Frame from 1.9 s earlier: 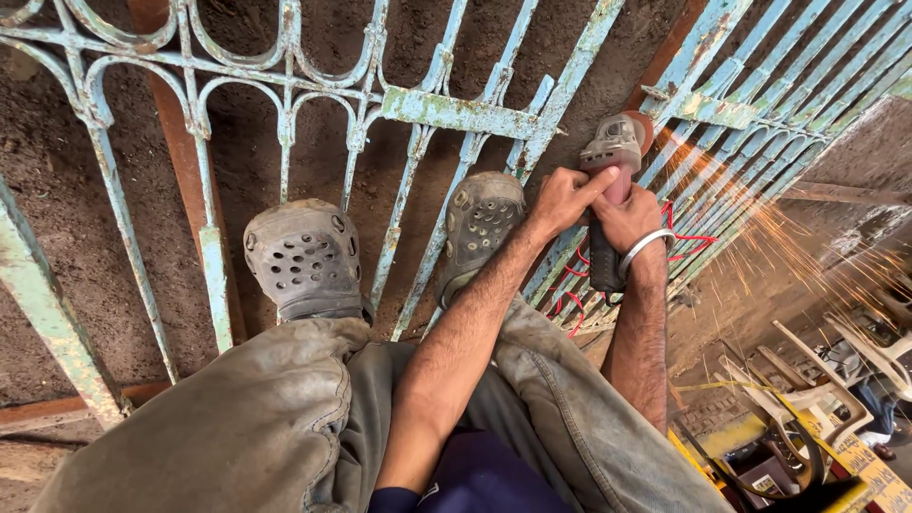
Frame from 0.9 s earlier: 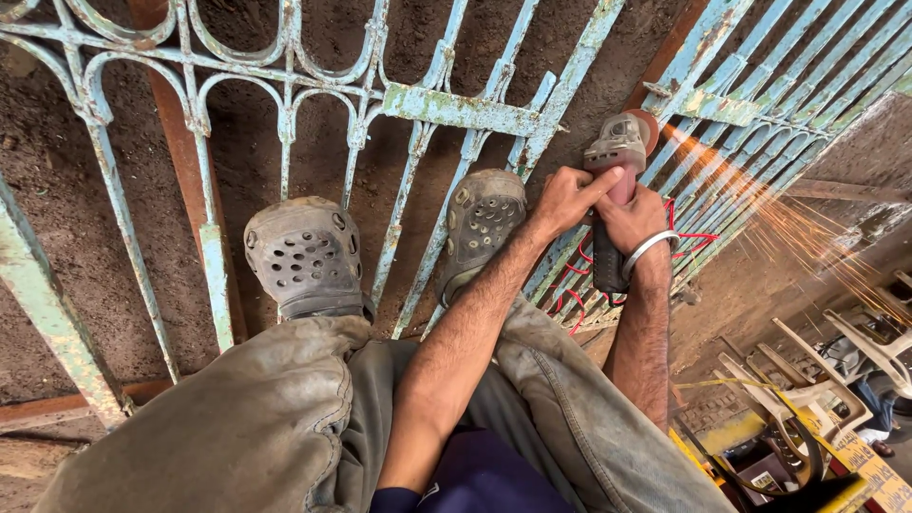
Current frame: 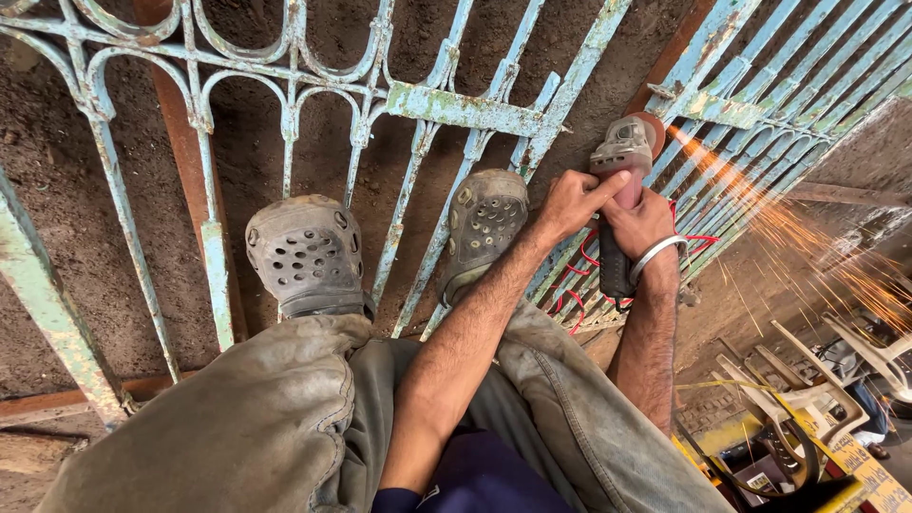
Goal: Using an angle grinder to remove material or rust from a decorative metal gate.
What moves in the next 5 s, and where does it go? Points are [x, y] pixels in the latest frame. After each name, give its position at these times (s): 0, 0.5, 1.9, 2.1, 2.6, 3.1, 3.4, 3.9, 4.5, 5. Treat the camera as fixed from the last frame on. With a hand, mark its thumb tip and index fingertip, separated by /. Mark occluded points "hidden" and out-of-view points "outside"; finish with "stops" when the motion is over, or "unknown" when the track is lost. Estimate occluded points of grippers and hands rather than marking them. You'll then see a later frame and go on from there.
red angle grinder: [624, 184] [625, 183] [626, 189] [624, 189] [625, 190] [627, 191] [627, 192] [629, 193] [633, 201] [674, 216]
left hand: [623, 181]/[602, 204] [622, 181]/[602, 208] [624, 186]/[604, 212] [623, 186]/[601, 214] [624, 187]/[604, 213] [625, 188]/[603, 213] [626, 190]/[604, 215] [627, 190]/[605, 214] [631, 194]/[606, 217] [644, 215]/[649, 222]
right hand: [603, 199]/[620, 206] [603, 197]/[621, 208] [603, 203]/[621, 211] [602, 204]/[622, 212] [603, 205]/[623, 215] [604, 205]/[624, 214] [605, 206]/[623, 215] [606, 206]/[624, 216] [610, 209]/[632, 214] [643, 219]/[666, 220]

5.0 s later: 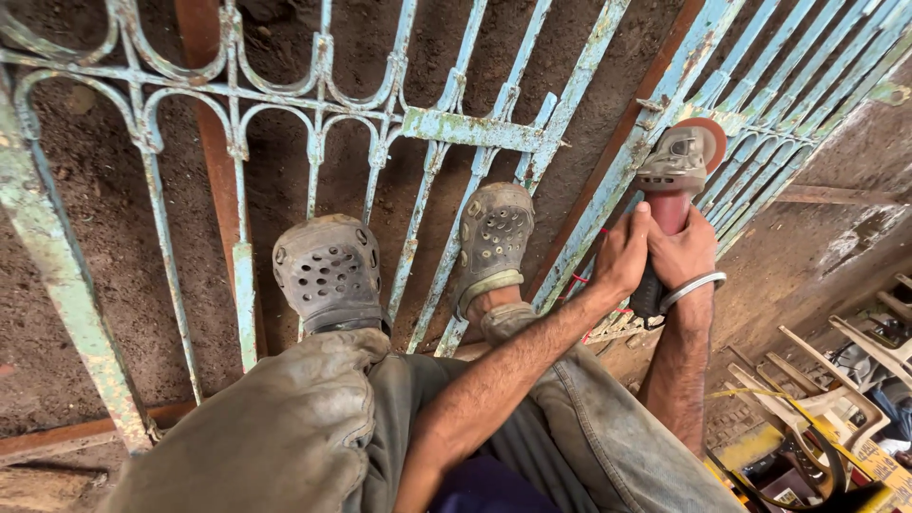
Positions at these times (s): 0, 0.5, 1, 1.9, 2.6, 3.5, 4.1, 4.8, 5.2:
red angle grinder: [670, 208] [707, 227] [727, 182] [747, 122] [702, 132] [702, 138] [669, 137] [685, 91] [677, 72]
left hand: [641, 207]/[646, 217] [677, 250]/[657, 231] [699, 284]/[699, 265] [727, 244]/[684, 194] [755, 227]/[730, 198] [655, 199]/[655, 198] [678, 133]/[656, 131] [689, 86]/[665, 79] [656, 70]/[645, 79]
right hand: [641, 211]/[663, 213] [679, 242]/[708, 238] [699, 200]/[695, 198] [709, 140]/[728, 119] [685, 166]/[707, 138] [686, 183]/[726, 135] [663, 182]/[717, 136] [681, 143]/[732, 91] [680, 123]/[731, 69]

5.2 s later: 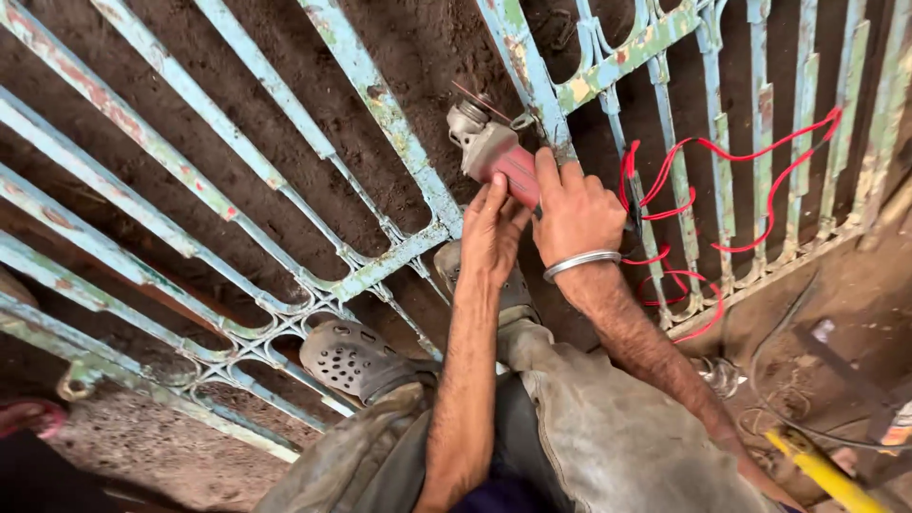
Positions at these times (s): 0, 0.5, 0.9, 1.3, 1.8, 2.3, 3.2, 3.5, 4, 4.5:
red angle grinder: [516, 167] [521, 171] [522, 173] [529, 170] [532, 170] [540, 174] [644, 190] [604, 183] [651, 139] [653, 153]
left hand: [496, 178]/[511, 168] [511, 182]/[527, 179] [495, 173]/[515, 170] [486, 164]/[509, 161] [490, 165]/[513, 165] [496, 167]/[517, 164] [657, 213]/[644, 196] [610, 199]/[621, 187] [634, 164]/[657, 154] [566, 210]/[608, 195]
right hand: [541, 208]/[547, 150] [546, 221]/[561, 162] [551, 211]/[562, 158] [555, 211]/[570, 160] [569, 203]/[577, 157] [574, 202]/[582, 159] [645, 250]/[680, 210] [624, 222]/[657, 187] [688, 169]/[719, 122] [658, 193]/[710, 127]

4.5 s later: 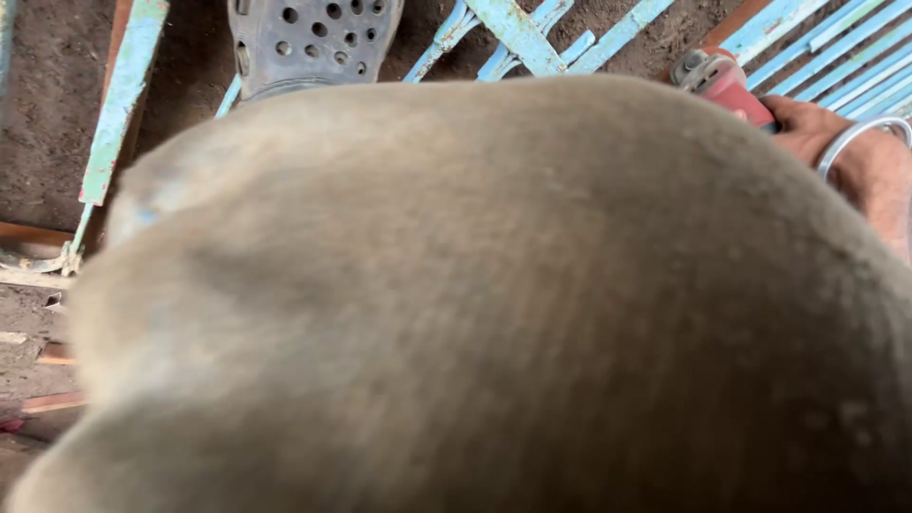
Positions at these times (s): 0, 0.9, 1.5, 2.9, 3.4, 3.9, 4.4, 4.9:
red angle grinder: [732, 97] [786, 76] [788, 53] [804, 29] [798, 33] [808, 13] [812, 15] [815, 20]
left hand: [639, 92]/[636, 113] [628, 127]/[637, 142] [794, 56]/[784, 85] [813, 43]/[814, 73] [798, 49]/[829, 63] [819, 28]/[837, 37] [820, 34]/[849, 46] [824, 38]/[862, 51]
right hand: [719, 128]/[745, 113] [771, 113]/[799, 95] [774, 90]/[801, 72] [794, 82]/[825, 47] [798, 89]/[821, 52] [803, 78]/[834, 34] [806, 88]/[839, 25] [817, 90]/[846, 40]

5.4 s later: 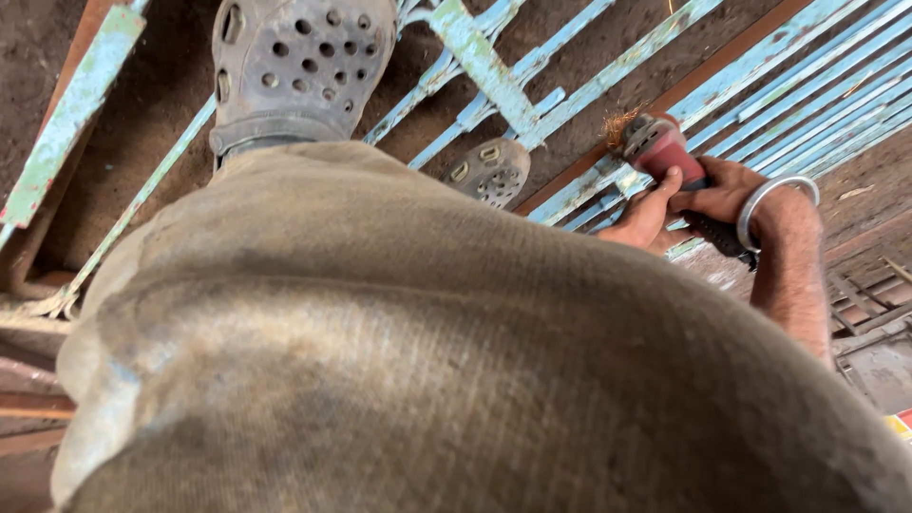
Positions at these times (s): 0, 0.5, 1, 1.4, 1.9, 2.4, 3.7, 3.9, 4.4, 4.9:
red angle grinder: [667, 157] [667, 154] [668, 154] [669, 154] [664, 153] [661, 158] [686, 146] [685, 153] [679, 152] [729, 124]
left hand: [673, 167]/[694, 183] [674, 166]/[696, 181] [674, 166]/[694, 181] [676, 167]/[698, 181] [670, 162]/[693, 178] [665, 164]/[686, 179] [670, 166]/[684, 186] [669, 169]/[685, 185] [679, 165]/[701, 180] [713, 138]/[739, 151]
right hand: [671, 207]/[685, 173] [668, 204]/[687, 175] [669, 203]/[682, 174] [672, 201]/[689, 174] [665, 202]/[683, 174] [659, 199]/[676, 177] [679, 176]/[698, 168] [673, 178]/[695, 172] [681, 194]/[698, 146] [741, 181]/[754, 144]

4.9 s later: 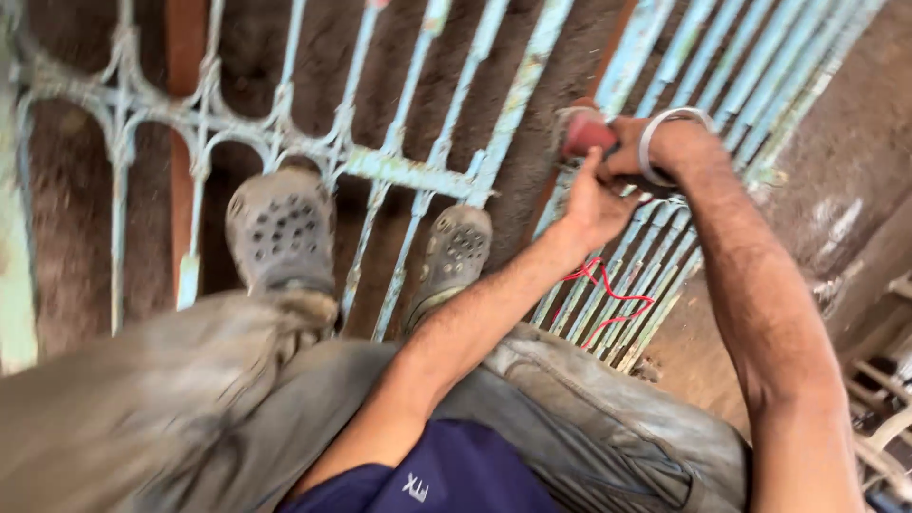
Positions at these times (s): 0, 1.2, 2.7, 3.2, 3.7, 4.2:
red angle grinder: [593, 138] [612, 102] stops
left hand: [596, 149]/[626, 148] [641, 126]/[636, 118] [635, 129]/[641, 121] [642, 127]/[651, 119] [639, 128]/[645, 122] [642, 126]/[640, 123]
right hand: [603, 181]/[614, 146] [616, 145]/[633, 95] [621, 144]/[639, 113] [630, 144]/[636, 95] [620, 142]/[636, 95] [617, 143]/[640, 110]

